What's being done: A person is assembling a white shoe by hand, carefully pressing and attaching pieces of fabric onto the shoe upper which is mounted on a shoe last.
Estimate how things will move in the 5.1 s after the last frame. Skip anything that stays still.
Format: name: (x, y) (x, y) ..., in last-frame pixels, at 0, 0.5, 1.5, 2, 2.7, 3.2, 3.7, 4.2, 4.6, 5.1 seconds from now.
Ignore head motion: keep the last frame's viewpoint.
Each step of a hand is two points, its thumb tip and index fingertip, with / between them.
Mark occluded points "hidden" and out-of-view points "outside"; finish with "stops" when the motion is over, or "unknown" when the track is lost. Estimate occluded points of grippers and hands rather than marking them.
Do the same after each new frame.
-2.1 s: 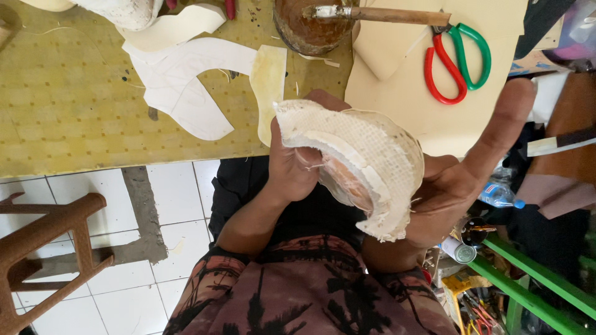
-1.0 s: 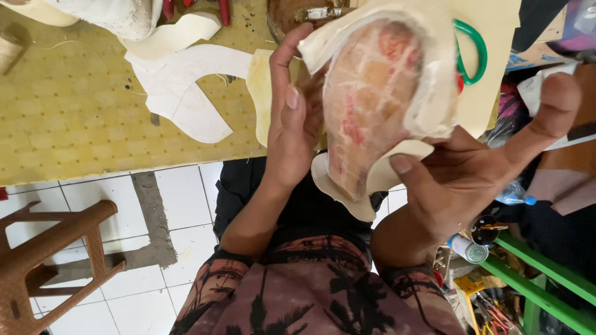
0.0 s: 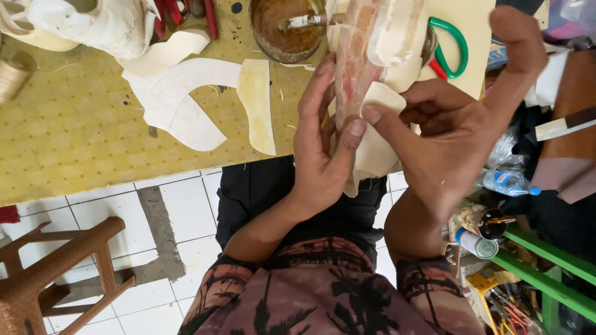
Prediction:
white shoe upper on a last: (377, 79) (368, 78) (344, 61) (351, 64) (348, 62) (358, 104) (358, 100) (361, 99) (367, 88) (359, 88)
left hand: (358, 129)/(330, 77) (361, 127)/(310, 73) (358, 121)/(313, 86) (361, 125)/(304, 81) (353, 122)/(284, 74) (323, 117)/(315, 65) (339, 170)/(339, 164) (344, 173)/(313, 114) (358, 141)/(279, 69) (350, 138)/(282, 70)
right hand: (375, 98)/(486, 48) (373, 83)/(436, 22) (357, 95)/(434, 8) (384, 88)/outside (367, 87)/(406, 21) (476, 131)/(487, 120) (369, 191)/(358, 184) (353, 203)/(374, 197) (365, 150)/(390, 144) (350, 145)/(404, 74)

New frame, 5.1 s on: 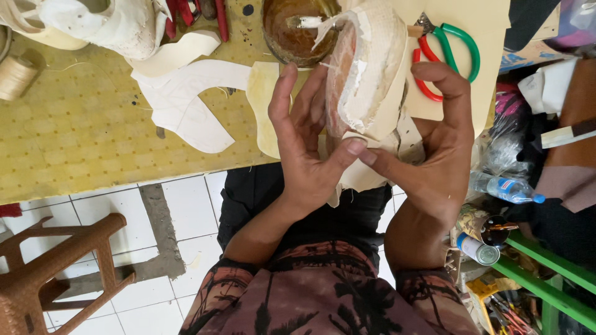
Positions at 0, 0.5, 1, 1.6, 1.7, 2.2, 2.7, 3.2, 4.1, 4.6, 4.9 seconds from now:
white shoe upper on a last: (371, 98) (365, 103) (367, 105) (369, 103) (371, 104) (372, 103) (374, 103) (375, 102) (378, 106) stops
left hand: (361, 149)/(293, 77) (359, 151)/(297, 86) (364, 156)/(307, 80) (367, 155)/(302, 74) (368, 155)/(301, 73) (371, 154)/(301, 70) (372, 152)/(295, 68) (371, 151)/(299, 70) (373, 155)/(299, 70) (374, 156)/(305, 73) (375, 160)/(304, 75)
right hand: (359, 154)/(418, 85) (378, 157)/(430, 65) (385, 160)/(434, 54) (376, 138)/(435, 50) (379, 140)/(436, 50) (381, 141)/(444, 42) (378, 140)/(440, 46) (377, 133)/(444, 63) (382, 141)/(451, 58) (388, 145)/(459, 67) (393, 144)/(467, 63)

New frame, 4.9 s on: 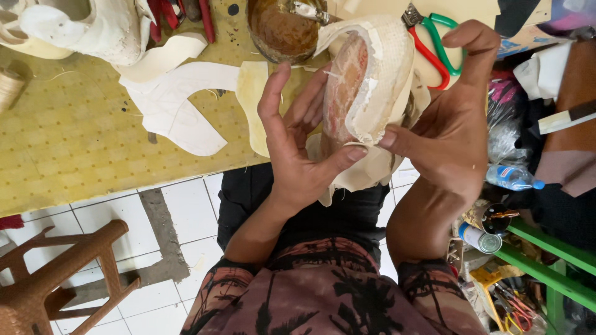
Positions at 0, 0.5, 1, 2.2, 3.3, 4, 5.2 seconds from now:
left hand: (365, 156)/(289, 74) (364, 152)/(286, 73) (358, 154)/(287, 70) (359, 156)/(287, 68) (334, 138)/(289, 63) (339, 141)/(288, 65) (342, 144)/(291, 68)
right hand: (381, 139)/(451, 54) (378, 141)/(457, 56) (378, 137)/(464, 70) (379, 132)/(471, 75) (359, 143)/(415, 90) (366, 141)/(450, 81) (369, 143)/(449, 78)

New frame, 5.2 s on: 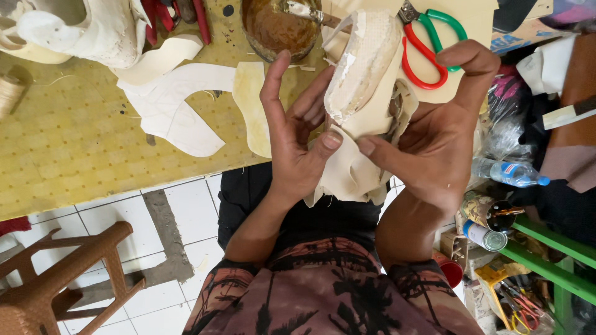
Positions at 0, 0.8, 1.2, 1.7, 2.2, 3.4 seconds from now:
white shoe upper on a last: (363, 104) (364, 106) (362, 106) (355, 105) (371, 110) (345, 265)
left hand: (336, 143)/(286, 68) (336, 144)/(285, 68) (334, 142)/(285, 66) (331, 140)/(288, 66) (310, 144)/(292, 79) (259, 235)/(302, 236)
right hand: (363, 142)/(441, 75) (361, 139)/(438, 83) (365, 135)/(438, 84) (363, 147)/(438, 83) (415, 112)/(459, 73) (361, 225)/(344, 202)

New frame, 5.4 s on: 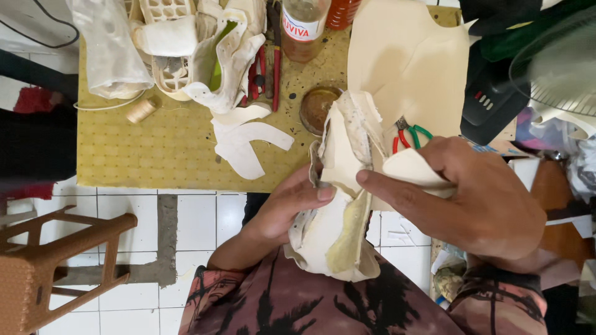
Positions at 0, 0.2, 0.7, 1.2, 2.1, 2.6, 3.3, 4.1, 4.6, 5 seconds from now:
white shoe upper on a last: (340, 191) (335, 187) (290, 166) (280, 157) (284, 153) (273, 151) (286, 164) (288, 164) (289, 164) (288, 158)
curved cream piece with yellow glue: (414, 168) (387, 170) (410, 158) (355, 184) (347, 220) (313, 205) (327, 197) (326, 193) (324, 190) (327, 187)
left hand: (333, 200)/(347, 174) (327, 198)/(340, 175) (294, 195)/(291, 159) (306, 196)/(302, 170) (296, 180)/(285, 151) (276, 185)/(269, 154) (300, 202)/(294, 173) (302, 201)/(299, 172) (303, 199)/(301, 172) (305, 189)/(305, 168)
right hand: (373, 189)/(423, 203) (393, 198)/(358, 186) (398, 189)/(387, 177) (331, 197)/(329, 187) (360, 238)/(347, 219) (332, 210)/(325, 206) (332, 191)/(342, 174) (333, 189)/(344, 178) (332, 187)/(332, 183) (331, 181)/(332, 176)

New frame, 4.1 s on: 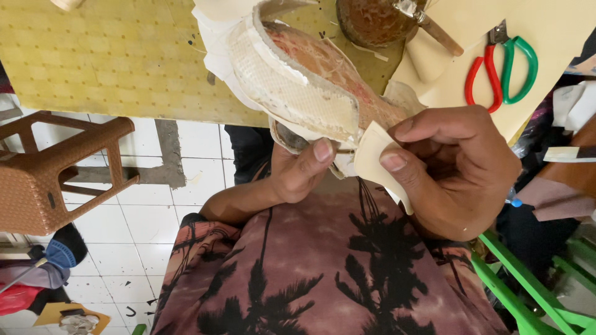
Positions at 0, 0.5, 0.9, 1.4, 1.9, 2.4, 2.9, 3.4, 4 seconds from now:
curved cream piece with yellow glue: (376, 163) (376, 162) (381, 156) (396, 137) (393, 148) (386, 146) (388, 147) (389, 150) (390, 139)
left hand: (329, 151)/(327, 107) (331, 150)/(331, 109) (338, 143)/(343, 109) (361, 147)/(352, 95) (368, 145)/(351, 106) (365, 138)/(350, 106) (368, 139)/(343, 105) (368, 136)/(334, 98) (370, 131)/(330, 80)
right hand: (388, 155)/(408, 139) (387, 154)/(388, 148) (387, 143)/(390, 136) (400, 124)/(400, 114) (396, 136)/(396, 126) (385, 130)/(391, 122) (388, 133)/(395, 121) (388, 132)/(398, 118) (379, 136)/(397, 113)

